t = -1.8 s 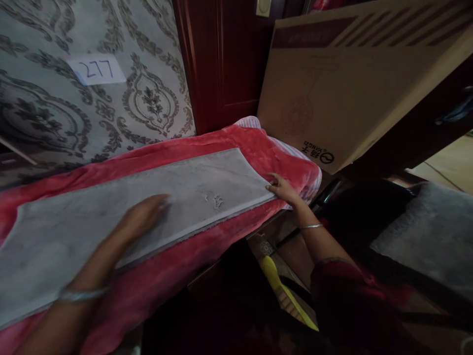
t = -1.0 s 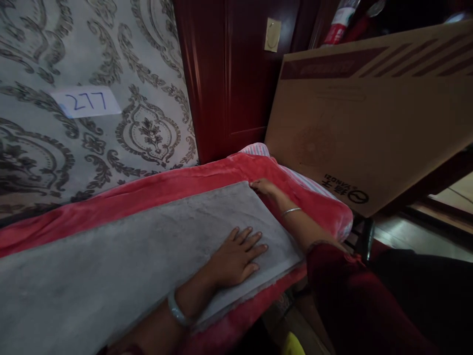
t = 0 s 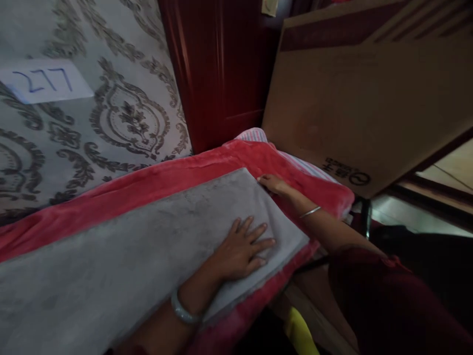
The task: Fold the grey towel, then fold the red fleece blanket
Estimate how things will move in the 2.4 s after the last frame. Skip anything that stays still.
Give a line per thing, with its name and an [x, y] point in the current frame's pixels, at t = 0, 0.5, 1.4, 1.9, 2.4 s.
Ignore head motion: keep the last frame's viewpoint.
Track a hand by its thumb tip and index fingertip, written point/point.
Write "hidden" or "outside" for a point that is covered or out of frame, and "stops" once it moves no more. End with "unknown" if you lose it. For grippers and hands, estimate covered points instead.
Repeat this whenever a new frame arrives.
grey towel: [144, 258] [152, 254] [147, 304] stops
left hand: [264, 263]/[274, 242] [267, 263]/[283, 251] [198, 230]/[191, 214] outside [76, 272]/[74, 251]
right hand: [252, 179]/[257, 185] [291, 215]/[288, 216] [249, 223]/[245, 205] unknown

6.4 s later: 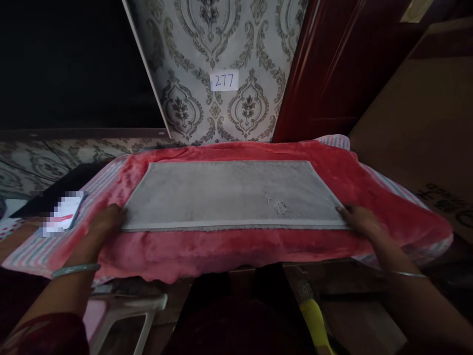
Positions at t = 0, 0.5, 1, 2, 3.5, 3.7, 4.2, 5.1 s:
left hand: [122, 209]/[117, 214] [232, 197]/[231, 181] [232, 192]/[240, 185] [235, 173]/[242, 170] [205, 204]/[200, 189] [194, 223]/[190, 206] [176, 207]/[165, 193] [174, 190]/[176, 180]
right hand: [337, 207]/[341, 209] [230, 172]/[228, 163] [229, 179]/[226, 172] [228, 228]/[210, 214] [192, 180]/[188, 174] [193, 180]/[189, 175] [160, 180]/[154, 175] [194, 180]/[192, 171]

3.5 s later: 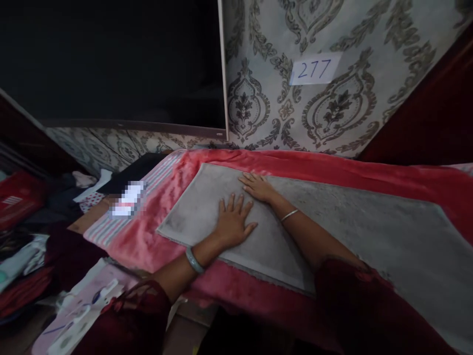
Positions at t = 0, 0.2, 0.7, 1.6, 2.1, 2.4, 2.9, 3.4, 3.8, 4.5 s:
left hand: [255, 225]/[251, 203] [240, 247]/[237, 222] [222, 218]/[212, 199] [225, 200]/[227, 187] [330, 189]/[336, 181] [326, 197]/[333, 191] [360, 190]/[362, 189] [403, 201]/[407, 202] [406, 208]/[414, 203] [436, 218]/[441, 208]
right hand: [242, 188]/[237, 179] [243, 188]/[238, 180] [209, 181]/[204, 174] [246, 190]/[245, 178] [341, 203]/[335, 187] [334, 217]/[326, 198] [401, 266]/[369, 240] [386, 234]/[373, 211] [451, 320]/[408, 278] [449, 322]/[442, 283]

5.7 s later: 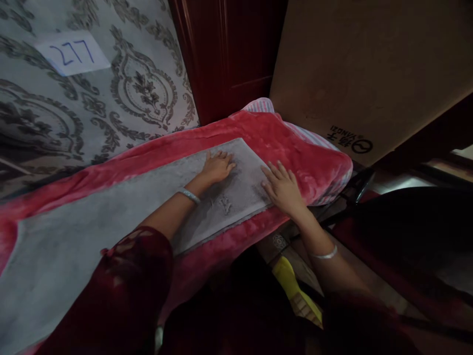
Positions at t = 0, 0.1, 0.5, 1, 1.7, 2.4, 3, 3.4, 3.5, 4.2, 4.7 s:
left hand: [235, 165]/[234, 156] [230, 180]/[228, 167] [227, 205]/[224, 187] [190, 265]/[183, 235] [146, 254]/[135, 233] [65, 306]/[52, 292] [77, 250]/[65, 238] [70, 234]/[58, 227] [69, 229]/[62, 221] [68, 224]/[52, 220] [159, 190]/[157, 177]
right hand: [260, 184]/[258, 170] [243, 185]/[238, 170] [246, 207]/[240, 194] [215, 233]/[205, 212] [173, 237]/[163, 220] [147, 261]/[134, 250] [178, 204]/[173, 194] [206, 175]/[204, 167] unknown

